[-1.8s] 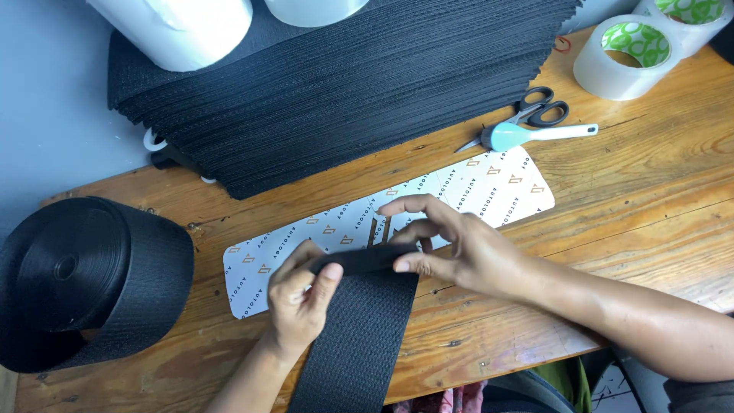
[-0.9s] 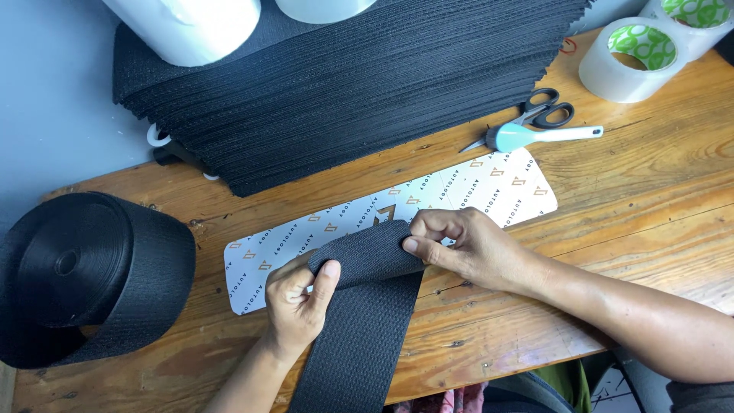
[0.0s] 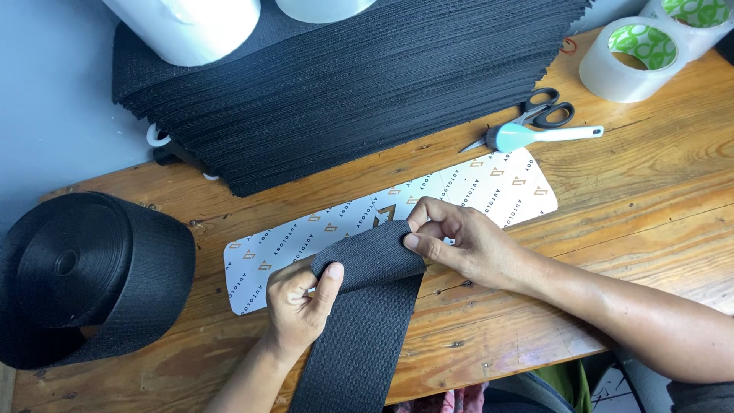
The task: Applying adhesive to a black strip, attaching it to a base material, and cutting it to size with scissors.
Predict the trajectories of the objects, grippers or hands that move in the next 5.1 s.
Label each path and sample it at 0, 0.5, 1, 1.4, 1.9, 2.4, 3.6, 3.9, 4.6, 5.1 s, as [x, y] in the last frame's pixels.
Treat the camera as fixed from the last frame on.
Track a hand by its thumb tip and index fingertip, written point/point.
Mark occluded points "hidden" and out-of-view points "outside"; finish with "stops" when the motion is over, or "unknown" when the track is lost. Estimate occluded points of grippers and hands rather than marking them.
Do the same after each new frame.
black fabric strip: [351, 361] [389, 281] [490, 223] [506, 203] [438, 217] [442, 226] [417, 196] [413, 200] [378, 211] [383, 226]
left hand: [335, 267]/[317, 301] [374, 280]/[372, 254] [352, 274]/[354, 225] [387, 305]/[397, 234] [387, 296]/[404, 238] [292, 255]/[292, 211] [252, 215]/[242, 209] [253, 221]/[247, 193] [310, 236]/[298, 192] [315, 257]/[308, 211]
right hand: [408, 239]/[415, 244] [502, 130]/[517, 128] [620, 34]/[632, 26] [613, 63]/[582, 68] [599, 82]/[569, 86] [598, 104]/[549, 129] [547, 145]/[539, 137] [537, 148]/[530, 143] [494, 171]/[492, 148] [499, 181]/[489, 151]

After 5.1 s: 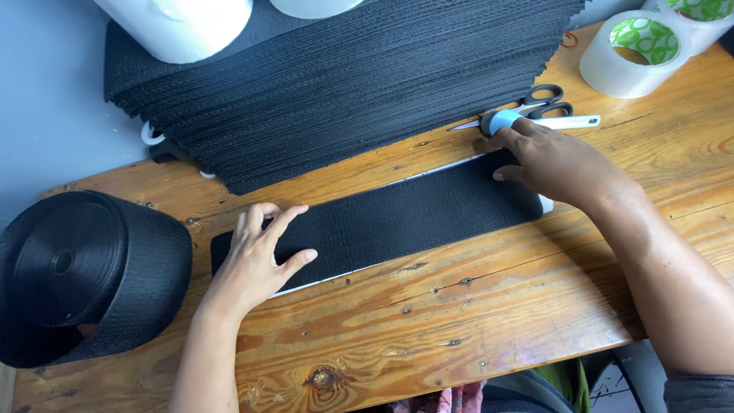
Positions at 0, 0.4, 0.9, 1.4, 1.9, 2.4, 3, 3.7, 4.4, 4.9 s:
black fabric strip: [381, 224] [383, 221] [383, 220] [386, 216] [385, 214] [382, 204] [385, 213] [388, 208] [385, 217] [388, 219]
left hand: [313, 255]/[305, 209] [331, 294]/[329, 224] [326, 274]/[332, 234] [323, 262]/[324, 223] [321, 255]/[320, 215] [318, 244]/[318, 213] [334, 253]/[324, 202] [301, 257]/[300, 212] [299, 260]/[282, 234] [296, 260]/[280, 236]
right hand: [498, 177]/[488, 147] [501, 174]/[501, 145] [504, 168]/[504, 154] [509, 170]/[498, 142] [507, 170]/[497, 145] [486, 237]/[450, 151] [464, 218]/[449, 172] [486, 193]/[466, 162] [484, 208]/[476, 175] [492, 214]/[480, 166]

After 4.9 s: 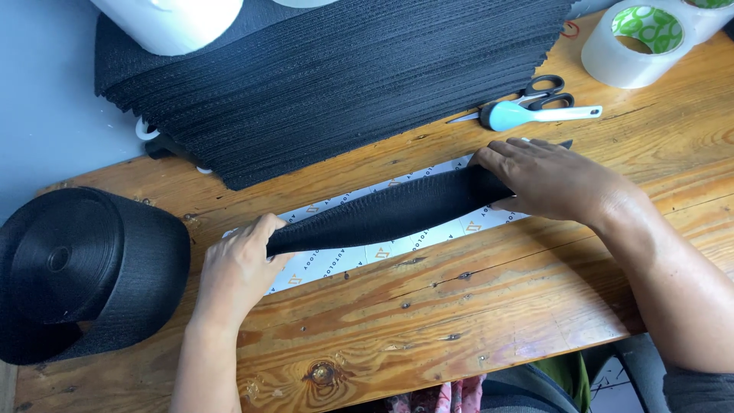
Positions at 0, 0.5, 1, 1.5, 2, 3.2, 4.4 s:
left hand: [294, 255]/[278, 231] [295, 246]/[275, 227] [296, 246]/[277, 225] [293, 245]/[270, 221] [292, 245]/[269, 227] [283, 245]/[279, 224] [286, 269]/[269, 211]
right hand: [492, 208]/[479, 159] [491, 195]/[489, 165] [497, 195]/[493, 161] [508, 189]/[502, 174] [500, 196]/[512, 181] [496, 185]/[505, 189] [489, 221]/[466, 150]

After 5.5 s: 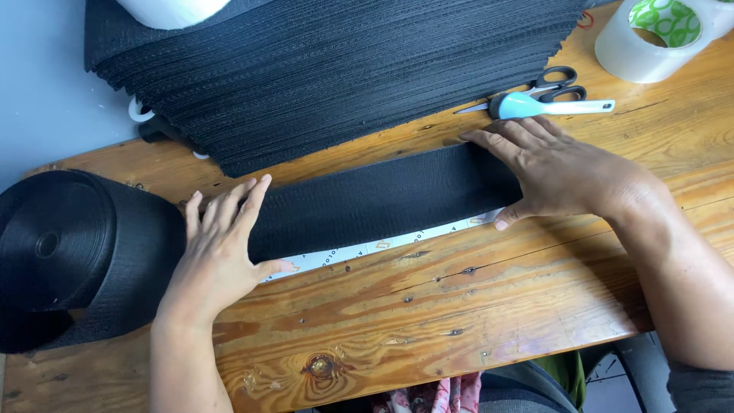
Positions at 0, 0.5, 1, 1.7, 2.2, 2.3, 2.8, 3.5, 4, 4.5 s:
left hand: [286, 267]/[265, 180] [298, 287]/[278, 186] [300, 280]/[282, 190] [282, 253]/[266, 191] [271, 232]/[262, 220] [271, 231]/[263, 223] [274, 231]/[268, 231] [290, 274]/[273, 191] [281, 233]/[268, 227] [291, 264]/[266, 183]
right hand: [494, 226]/[468, 133] [511, 225]/[473, 123] [499, 234]/[455, 159] [508, 214]/[485, 171] [497, 174]/[487, 163] [499, 172]/[489, 168] [503, 170]/[492, 172] [498, 228]/[456, 149] [499, 183]/[483, 151] [509, 203]/[480, 123]

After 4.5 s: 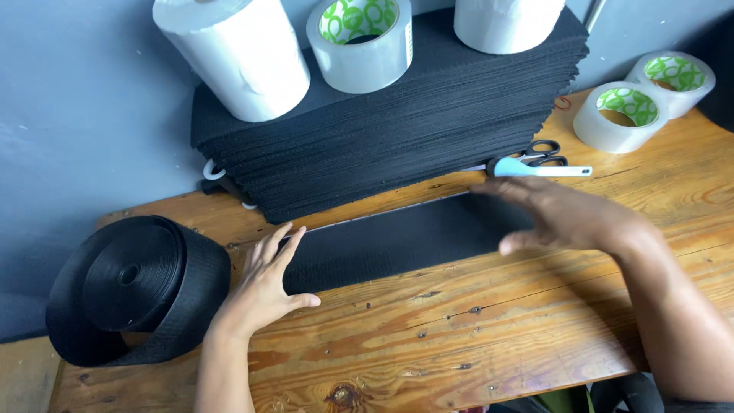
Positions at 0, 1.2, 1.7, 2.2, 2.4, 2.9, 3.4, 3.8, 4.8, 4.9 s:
black fabric strip: [399, 242] [423, 237] [423, 237] [423, 237] [423, 237] [423, 237] [423, 237] [410, 238] stops
wide plastic film roll: [507, 18] hidden hidden [585, 7] [610, 141] [554, 311] [564, 327] stops
tall white film roll: [235, 52] [235, 52] [235, 52] [235, 52] [235, 52] [235, 52] [235, 52] [235, 52] [173, 112] [187, 220]
left hand: [317, 302]/[301, 231] [326, 296]/[318, 239] [327, 293]/[319, 238] [327, 294]/[319, 238] [326, 293]/[319, 238] [326, 293]/[318, 239] [327, 290]/[319, 237] [335, 281]/[313, 223] [199, 141]/[67, 103] [229, 269]/[101, 248]

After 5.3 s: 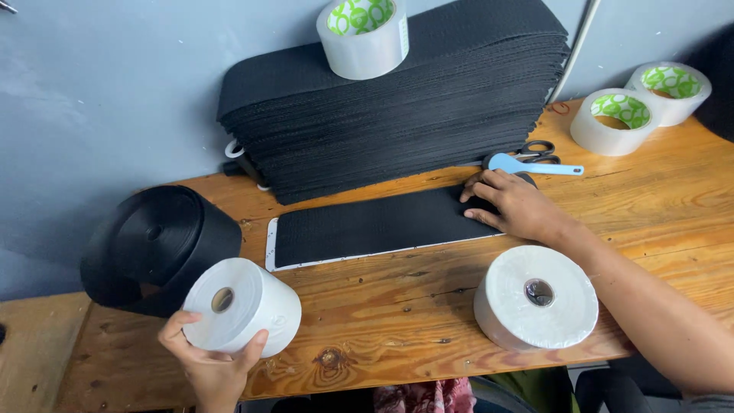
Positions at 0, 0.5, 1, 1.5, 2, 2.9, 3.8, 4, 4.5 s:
black fabric strip: [401, 221] [401, 221] [401, 221] [401, 221] [401, 221] [403, 218] [386, 196] [393, 195] [386, 116]
tall white film roll: [242, 307] [235, 293] stops
clear tape roll with green core: [364, 32] [364, 32] [366, 32] [386, 184] [376, 311] stops
left hand: [262, 335]/[195, 320] [257, 275]/[161, 208] [364, 72]/[349, 36] [367, 242]/[353, 203] [344, 321]/[355, 275] [367, 266]/[368, 206] [332, 236]/[344, 175] [319, 243]/[323, 201] [279, 178]/[319, 131]
right hand: [467, 215]/[464, 200] [466, 214]/[463, 200] [464, 212]/[464, 198] [466, 217]/[464, 199] [468, 244]/[449, 197] [463, 224]/[467, 204] [479, 235]/[482, 192] [503, 207]/[501, 194] [536, 110]/[524, 89]

